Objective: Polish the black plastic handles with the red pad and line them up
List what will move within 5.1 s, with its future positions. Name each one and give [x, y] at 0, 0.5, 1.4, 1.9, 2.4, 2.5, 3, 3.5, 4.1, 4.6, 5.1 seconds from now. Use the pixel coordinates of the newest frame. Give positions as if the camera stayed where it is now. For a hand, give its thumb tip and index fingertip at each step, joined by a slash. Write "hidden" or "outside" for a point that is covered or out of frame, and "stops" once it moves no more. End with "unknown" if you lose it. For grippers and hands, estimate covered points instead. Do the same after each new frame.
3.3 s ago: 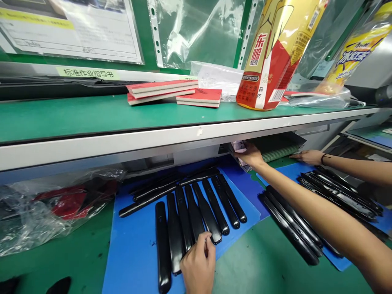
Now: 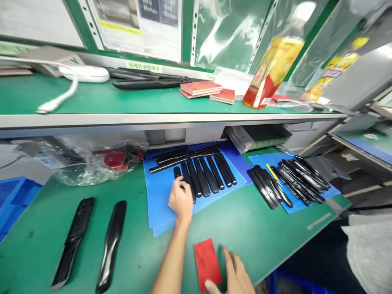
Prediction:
red sanding pad with grey face: [208, 263] [244, 293] outside hidden outside outside hidden hidden hidden hidden hidden
glossy black plastic handle: [179, 180] [172, 186] hidden outside hidden outside hidden hidden outside hidden hidden
left hand: [185, 184]/[182, 178] [176, 203]/[173, 199] unknown
right hand: [210, 277]/[221, 246] outside/[225, 280] outside unknown

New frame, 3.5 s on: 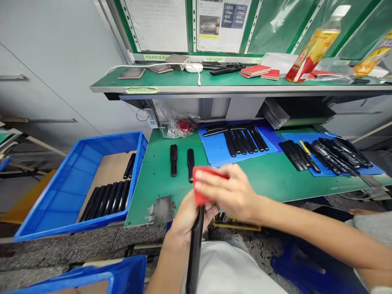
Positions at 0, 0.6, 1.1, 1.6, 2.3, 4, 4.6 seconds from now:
red sanding pad with grey face: [208, 185] [243, 196] [242, 271] [207, 187] hidden [311, 216] [243, 223]
glossy black plastic handle: [196, 243] [187, 176] [197, 184] [183, 179] [186, 176] [185, 166] [185, 166]
glossy black plastic handle: [230, 144] [230, 144] [230, 144] [230, 144] [230, 144] [232, 158] [239, 189]
left hand: [206, 180]/[211, 174] [178, 163]/[183, 161] [191, 165]/[189, 178] [184, 167]/[174, 181] [189, 161]/[179, 171] [233, 153]/[236, 152] [244, 173]/[247, 174]
right hand: [212, 231]/[191, 227] [251, 201]/[232, 180] [234, 196]/[227, 176] [220, 183]/[211, 170] unknown

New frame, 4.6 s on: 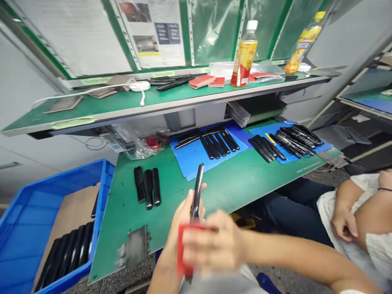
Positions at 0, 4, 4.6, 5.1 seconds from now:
red sanding pad with grey face: [193, 248] [155, 291] [231, 207] [270, 204]
glossy black plastic handle: [197, 204] [159, 203] [163, 183] [163, 188]
left hand: [195, 188]/[204, 185] [149, 181]/[159, 180] [172, 172]/[169, 168] [211, 148]/[207, 147]
right hand: [201, 258]/[185, 249] [158, 291]/[150, 276] [233, 206]/[224, 197] [276, 203]/[264, 195]

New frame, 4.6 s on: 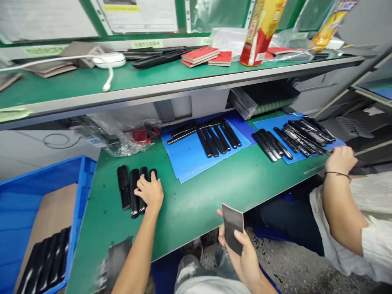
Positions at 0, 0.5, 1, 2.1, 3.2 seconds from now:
red sanding pad with grey face: [233, 229] [281, 225] [186, 261] [136, 232] [208, 213]
glossy black plastic handle: [204, 144] [203, 149] [193, 170] outside outside
left hand: [162, 176]/[158, 170] [209, 147]/[205, 145] unknown
right hand: [235, 229]/[225, 213] [288, 223]/[273, 211] outside/[184, 286] [145, 270]/[115, 269] [199, 255]/[202, 186]

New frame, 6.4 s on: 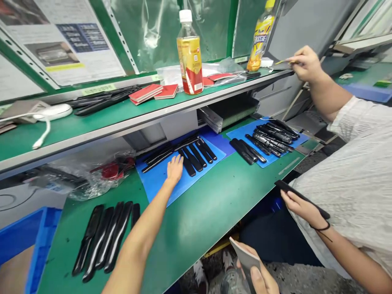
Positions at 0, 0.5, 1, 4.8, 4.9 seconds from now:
red sanding pad with grey face: [246, 261] [250, 238] [198, 240] hidden [194, 216]
glossy black plastic handle: [187, 163] [197, 199] [157, 248] [185, 208] [184, 211]
left hand: [179, 168]/[180, 160] [190, 210]/[194, 200] [150, 261]/[155, 237] [178, 219]/[177, 208] [178, 220]/[180, 209]
right hand: [264, 232]/[255, 224] [259, 244]/[247, 227] outside/[178, 265] unknown

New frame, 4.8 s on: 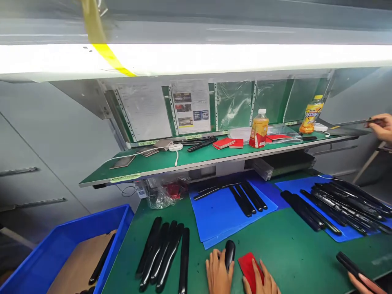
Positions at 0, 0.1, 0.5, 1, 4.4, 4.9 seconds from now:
red sanding pad with grey face: hidden [248, 269] [250, 261] [250, 255] hidden [253, 266]
glossy black plastic handle: [228, 258] [228, 260] [235, 252] stops
stack of red sanding pads: [224, 144] [224, 144] [225, 142] [217, 123] [236, 138] [236, 138]
left hand: [227, 265]/[225, 251] [228, 266]/[228, 253] [226, 151]/[225, 140] [223, 128]/[221, 124] unknown

